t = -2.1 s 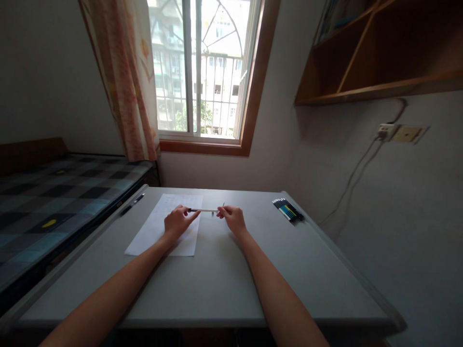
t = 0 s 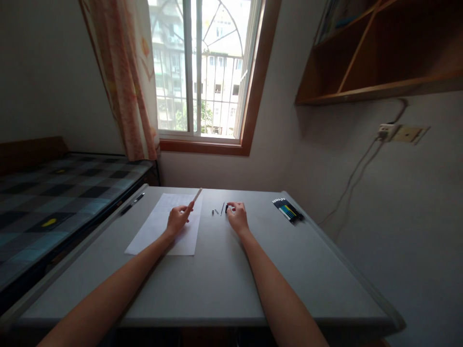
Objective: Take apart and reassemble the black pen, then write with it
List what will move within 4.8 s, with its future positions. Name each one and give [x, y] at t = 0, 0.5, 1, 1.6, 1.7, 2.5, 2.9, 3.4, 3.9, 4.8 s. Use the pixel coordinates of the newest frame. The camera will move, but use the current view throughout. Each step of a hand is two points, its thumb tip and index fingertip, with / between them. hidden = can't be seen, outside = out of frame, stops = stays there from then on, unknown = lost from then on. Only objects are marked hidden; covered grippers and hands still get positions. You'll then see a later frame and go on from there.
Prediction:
white pen barrel with black clicker: [194, 200] [187, 195] [195, 200] [202, 208] [201, 208] [203, 210] [204, 210] [202, 209] [202, 209] [205, 211]
left hand: [193, 204]/[193, 212] [186, 200]/[192, 209] [195, 204]/[194, 207] [198, 210]/[191, 211] [197, 210]/[189, 208] [198, 212]/[196, 196] [199, 211]/[197, 195] [199, 208]/[191, 195] [197, 209]/[194, 205] [202, 217]/[203, 215]
right hand: [230, 208]/[227, 205] [229, 210]/[226, 205] [229, 209]/[227, 205] [212, 211]/[211, 209] [212, 213]/[211, 210] [208, 222]/[208, 224] [208, 222]/[207, 223] [209, 220]/[209, 223] [213, 211]/[213, 213] [218, 205]/[216, 203]

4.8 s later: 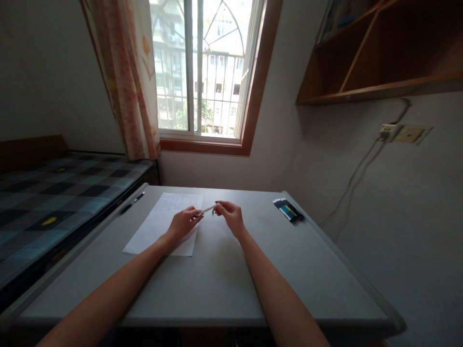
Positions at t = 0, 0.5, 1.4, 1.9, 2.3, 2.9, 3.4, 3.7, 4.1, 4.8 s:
white pen barrel with black clicker: [205, 211] [199, 204] [205, 209] [206, 211] [206, 212] [205, 210] [206, 211] [206, 212] [206, 212] [203, 207]
black pen grip sleeve: hidden [226, 209] [229, 204] [225, 204] [224, 204] [221, 203] [217, 206] [216, 207] [216, 208] [213, 202]
right hand: [218, 205]/[216, 203] [222, 211]/[223, 207] [226, 206]/[228, 199] [223, 205]/[223, 203] [223, 206]/[226, 200] [225, 204]/[226, 200] [222, 206]/[222, 203] [222, 207]/[221, 203] [220, 208]/[220, 205] [226, 221]/[219, 206]

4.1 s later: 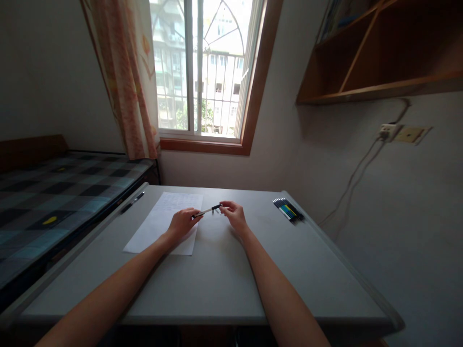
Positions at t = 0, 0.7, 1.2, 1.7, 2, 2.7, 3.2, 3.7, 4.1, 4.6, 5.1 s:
thin ink refill: [222, 209] [223, 207] [228, 207] [231, 215] [232, 212] [236, 204] [234, 203] [236, 201] [236, 200] [235, 201] [230, 201]
right hand: [220, 208]/[220, 204] [226, 221]/[219, 206] [227, 217]/[222, 208] [231, 215]/[230, 216] [230, 215]/[230, 216] [238, 200]/[238, 195] [239, 200]/[241, 197] [243, 199]/[246, 198] [243, 199]/[246, 198] [241, 199]/[244, 197] [237, 198]/[237, 197]

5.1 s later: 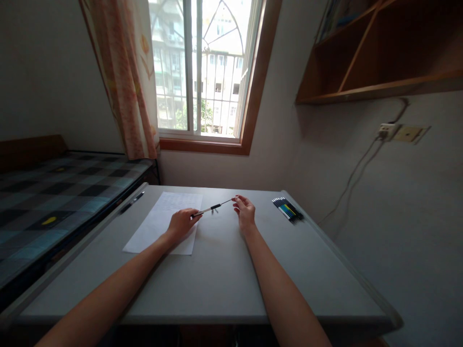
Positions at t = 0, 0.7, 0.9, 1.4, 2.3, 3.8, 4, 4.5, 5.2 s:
small pen spring: [216, 211] [216, 211] [216, 211] [216, 211] [216, 211] [219, 216] [219, 215] [223, 208] [224, 205]
right hand: [236, 198]/[237, 197] [227, 202]/[226, 202] [225, 204]/[225, 204] [225, 204]/[225, 206] [225, 204]/[225, 206] [221, 219]/[218, 219] [223, 219]/[218, 218] [225, 211]/[220, 205] [225, 205]/[226, 203]

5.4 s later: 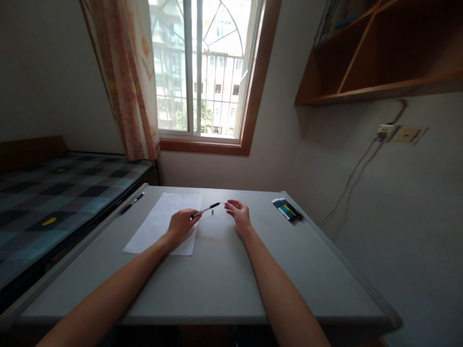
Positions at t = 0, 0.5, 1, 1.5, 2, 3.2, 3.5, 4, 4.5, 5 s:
silver pen tip cone: [213, 212] [213, 212] [213, 212] [213, 212] [213, 212] [213, 212] [212, 213] [215, 215] [220, 212] [222, 218]
right hand: [227, 203]/[228, 202] [227, 203]/[228, 202] [227, 204]/[226, 202] [223, 205]/[225, 204] [226, 206]/[226, 202] [207, 228]/[209, 211] [208, 228]/[209, 212] [217, 219]/[211, 215] [221, 214]/[217, 213] [222, 218]/[224, 220]

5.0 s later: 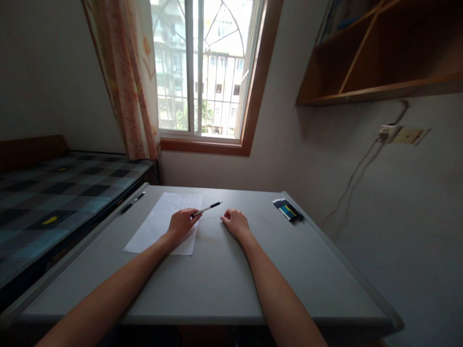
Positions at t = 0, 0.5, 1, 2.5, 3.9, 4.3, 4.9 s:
silver pen tip cone: [222, 218] [225, 205] stops
right hand: [222, 218]/[225, 220] [227, 203]/[227, 205] stops

